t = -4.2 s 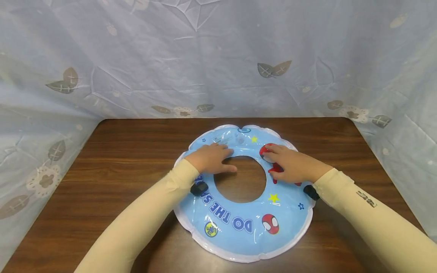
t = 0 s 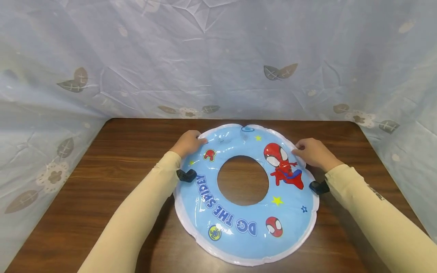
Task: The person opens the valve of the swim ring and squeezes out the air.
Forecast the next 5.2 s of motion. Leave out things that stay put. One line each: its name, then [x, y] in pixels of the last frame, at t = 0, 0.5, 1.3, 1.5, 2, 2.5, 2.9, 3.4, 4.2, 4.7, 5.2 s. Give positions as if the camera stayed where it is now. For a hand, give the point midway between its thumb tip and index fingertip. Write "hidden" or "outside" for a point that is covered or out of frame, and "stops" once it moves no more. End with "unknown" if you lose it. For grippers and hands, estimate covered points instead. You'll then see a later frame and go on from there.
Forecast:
light blue Spider-Man swim ring: [246, 191] [246, 190] [248, 190] [254, 188] [250, 178] stops
left hand: [205, 141] [204, 141] [204, 147] [199, 154] [198, 141] [221, 172] [222, 177] stops
right hand: [292, 152] [294, 155] [290, 152] [294, 148] [293, 142] [271, 170] [270, 176] unknown

